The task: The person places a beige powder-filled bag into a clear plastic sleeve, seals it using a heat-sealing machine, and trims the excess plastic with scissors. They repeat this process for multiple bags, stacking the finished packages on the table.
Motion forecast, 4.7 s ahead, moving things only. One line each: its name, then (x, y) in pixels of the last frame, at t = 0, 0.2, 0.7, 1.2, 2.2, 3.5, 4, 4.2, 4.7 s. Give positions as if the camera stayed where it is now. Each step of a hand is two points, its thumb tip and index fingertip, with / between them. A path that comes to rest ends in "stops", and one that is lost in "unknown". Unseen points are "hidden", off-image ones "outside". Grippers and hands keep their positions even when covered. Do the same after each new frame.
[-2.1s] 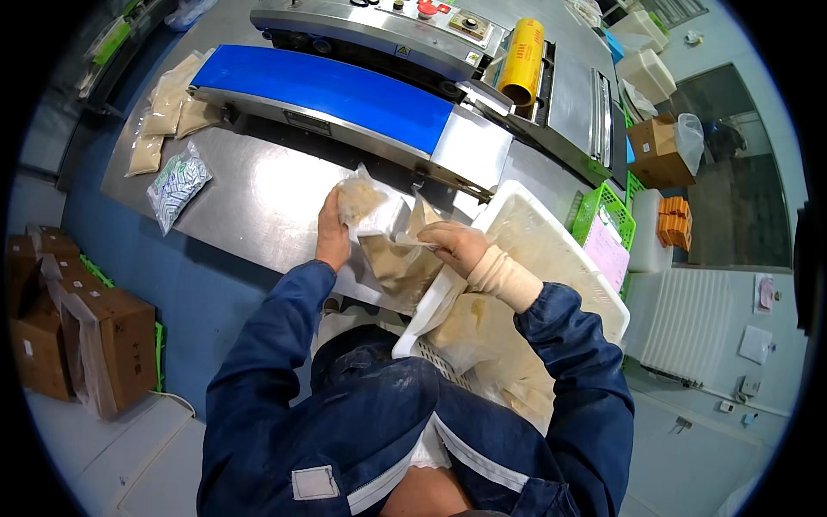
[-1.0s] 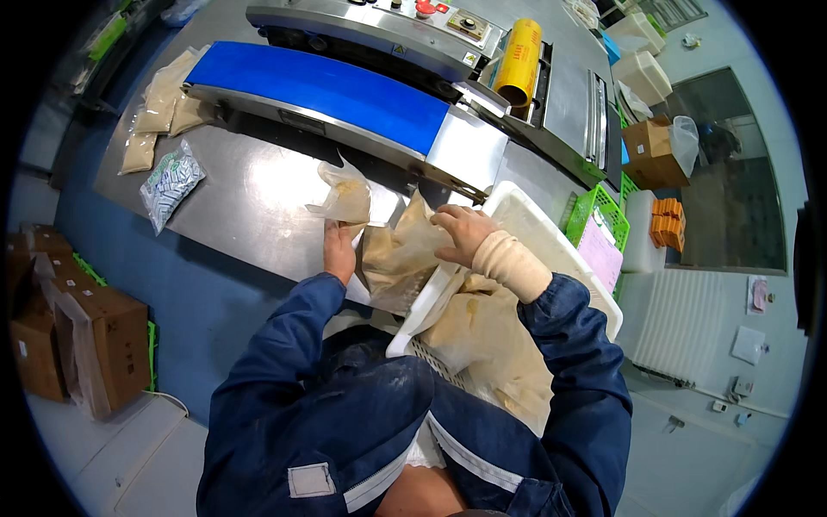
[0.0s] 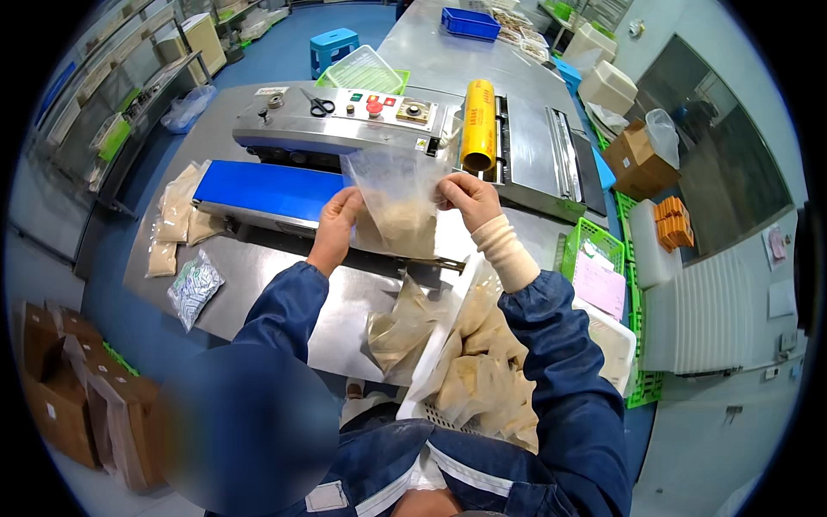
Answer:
clear bag of beige powder: (398, 209) (408, 208) (410, 214) (414, 216) (431, 229) (379, 216) (205, 180) stops
left hand: (358, 197)/(368, 193) (366, 187)/(374, 187) (375, 188)/(382, 186) (374, 181)/(380, 184) (418, 187)/(422, 196) (358, 166)/(362, 171) (347, 264)/(351, 244) (400, 345)/(392, 309) (376, 339)/(375, 327)
right hand: (443, 185)/(438, 188) (457, 190)/(450, 195) (440, 201)/(437, 203) (461, 200)/(451, 207) (482, 213)/(476, 223) (425, 182)/(426, 191) (425, 193)/(422, 201) (434, 241)/(427, 243) (439, 312)/(435, 304)

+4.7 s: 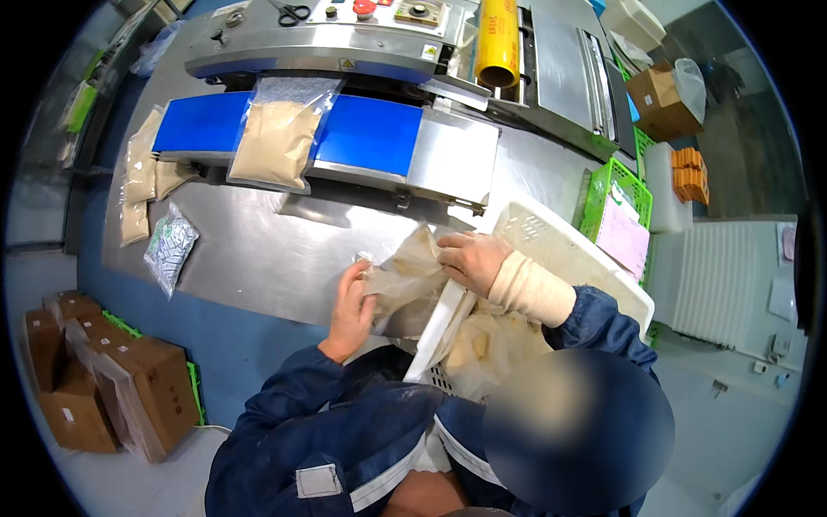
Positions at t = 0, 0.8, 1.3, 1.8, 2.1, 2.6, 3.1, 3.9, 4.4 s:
clear bag of beige powder: (398, 284) (303, 277) (335, 314) (334, 235) (349, 201) (409, 164) (435, 149) (452, 172) (453, 160)
left hand: (373, 296)/(371, 282) (276, 282)/(263, 256) (324, 278)/(324, 226) (319, 235)/(322, 216) (341, 180)/(339, 178) (384, 129)/(385, 124) (378, 103)/(380, 105) (424, 105)/(428, 110) (416, 97)/(420, 103)
right hand: (450, 268)/(445, 258) (429, 284)/(429, 249) (375, 320)/(356, 241) (397, 230)/(398, 206) (435, 176)/(429, 175) (467, 147)/(457, 149) (493, 137)/(481, 139) (508, 150)/(499, 162) (497, 130)/(494, 145)

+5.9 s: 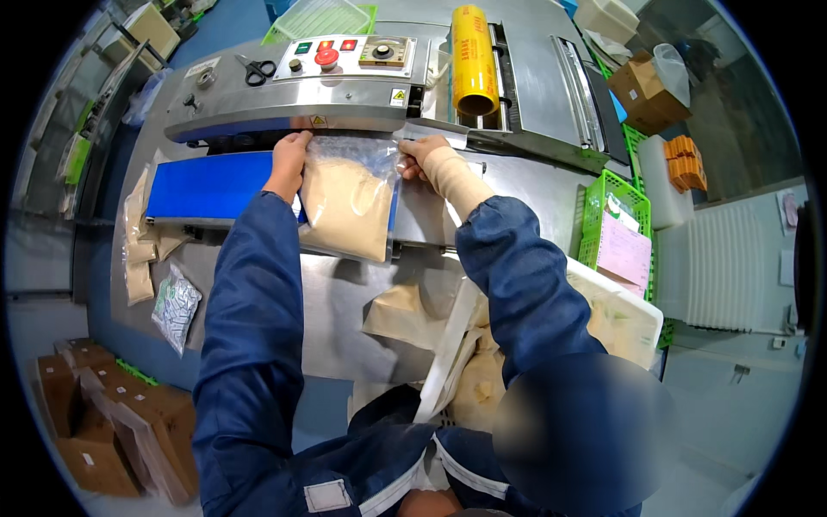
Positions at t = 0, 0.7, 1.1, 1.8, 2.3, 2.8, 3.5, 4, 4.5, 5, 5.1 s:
clear bag of beige powder: (349, 198) (156, 196) stops
clear bag of beige powder: (404, 314) (411, 303) (379, 286) (393, 277) (381, 245) (386, 215) (431, 219) (418, 205) (387, 202) (359, 196) (289, 172)
left hand: (307, 131)/(311, 136) (391, 319)/(399, 293) (364, 289)/(374, 268) (357, 284)/(365, 265) (344, 240)/(357, 229) (329, 186)/(345, 190) (405, 151)/(412, 159) (387, 136)/(394, 138) (349, 135)/(356, 137) (287, 171)/(287, 167) (305, 269)/(310, 268)
right hand: (401, 143)/(402, 158) (448, 258)/(435, 253) (410, 303)/(399, 284) (408, 305)/(400, 291) (409, 253)/(406, 238) (453, 205)/(443, 213) (497, 185)/(492, 200) (478, 160)/(475, 172) (443, 149)/(445, 163) (407, 159)/(417, 174) (439, 252)/(444, 254)

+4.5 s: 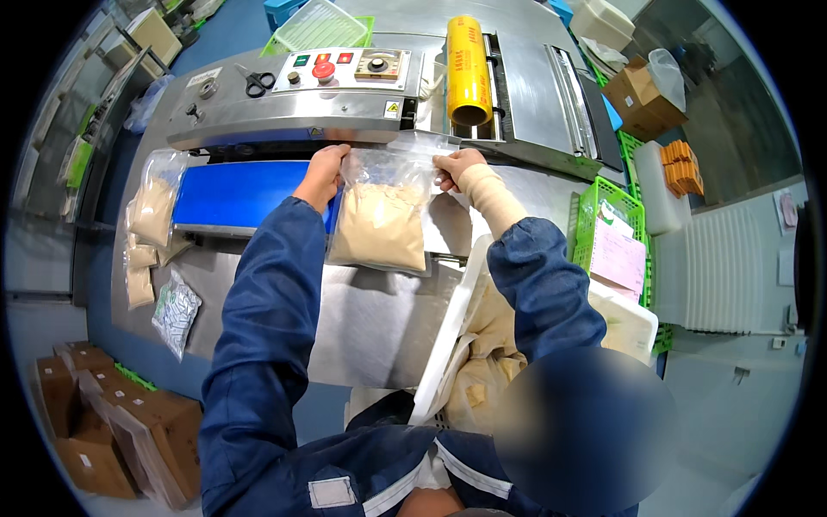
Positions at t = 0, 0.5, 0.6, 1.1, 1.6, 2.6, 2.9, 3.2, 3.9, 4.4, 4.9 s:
clear bag of beige powder: (139, 214) (139, 214) (139, 214) (139, 214) (139, 214) (142, 207) (110, 232) (108, 246) (243, 311) (246, 311) (254, 313)
clear bag of beige powder: (384, 211) (344, 208) (109, 231) stops
white plastic basket of bags: (527, 349) (527, 349) (527, 349) (546, 352) (543, 348) (570, 348) (566, 335) (563, 328) (561, 345) (562, 348) (562, 352)
left hand: (346, 145)/(353, 148) (286, 180)/(286, 176) (302, 275)/(307, 275) (436, 414)/(430, 407) (439, 408)/(433, 399) (139, 234)/(142, 230) (112, 271)/(118, 263) (112, 292)/(118, 281) (228, 361)/(235, 339) (249, 335)/(242, 308) (239, 311)/(223, 287)
right hand: (436, 159)/(438, 172) (400, 168)/(410, 183) (431, 258)/(436, 260) (433, 402)/(448, 369) (434, 365)/(468, 341) (475, 366)/(503, 341) (477, 365)/(504, 338) (470, 363)/(494, 333) (457, 367)/(482, 346) (456, 365)/(480, 348) (456, 367)/(475, 352)

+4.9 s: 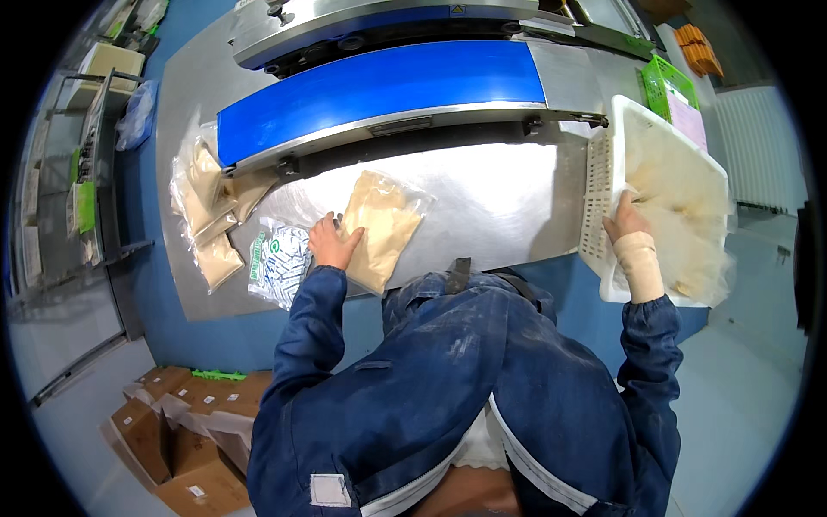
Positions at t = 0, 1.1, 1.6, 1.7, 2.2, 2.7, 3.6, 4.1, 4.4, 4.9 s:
clear bag of beige powder: (380, 229) (380, 169) (517, 149) (544, 149) (586, 150) (530, 153) (435, 151) (439, 149) stops
left hand: (361, 232)/(331, 215) (364, 198)/(345, 171) (473, 178)/(451, 147) (496, 180)/(474, 146) (492, 135)/(507, 129) (461, 143)/(468, 130) (478, 176)/(487, 173) (494, 170)/(506, 166) (497, 159)/(508, 153) (497, 152)/(507, 144)
right hand: (611, 218)/(624, 200) (608, 220)/(623, 201) (605, 219)/(619, 216) (616, 215)/(625, 204) (605, 152)/(599, 146) (557, 142)/(552, 139) (443, 51)/(435, 46) outside outside (402, 12)/outside

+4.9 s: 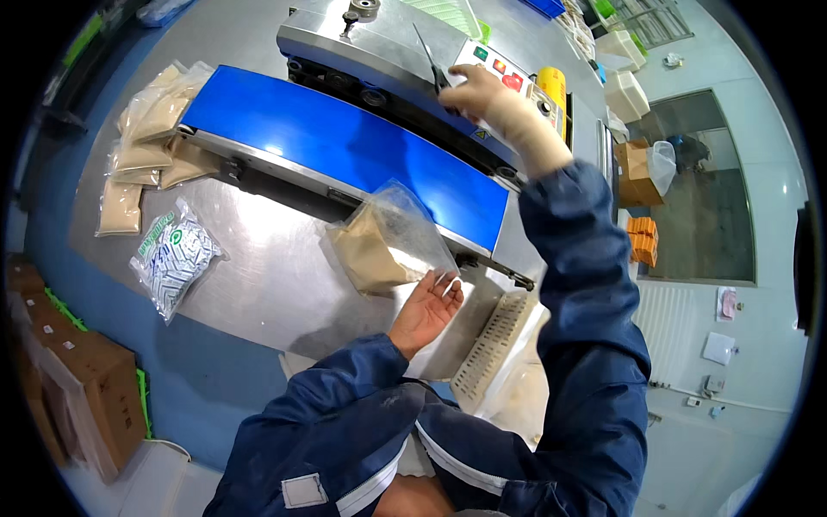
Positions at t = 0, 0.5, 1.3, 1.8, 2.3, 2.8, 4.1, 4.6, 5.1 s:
clear bag of beige powder: (385, 243) (380, 241) (379, 241) (377, 242) (374, 241) (370, 240) (366, 244) (369, 249) (375, 260)
black-handled scissors: (435, 71) (453, 284) (469, 304) (457, 297) (454, 298) (445, 285) (424, 256) (414, 243) (406, 228)
left hand: (427, 273)/(439, 270) (427, 264)/(441, 262) (429, 261)/(437, 266) (428, 265)/(437, 266) (426, 262)/(433, 268) (423, 263)/(427, 268) (415, 278)/(421, 279) (418, 289)/(424, 290) (421, 302)/(424, 305)
right hand: (439, 105)/(447, 88) (459, 321)/(462, 280) (457, 333)/(475, 306) (449, 317)/(465, 303) (444, 313)/(459, 302) (435, 297)/(451, 278) (413, 273)/(432, 265) (400, 257)/(424, 252) (393, 245)/(416, 236)

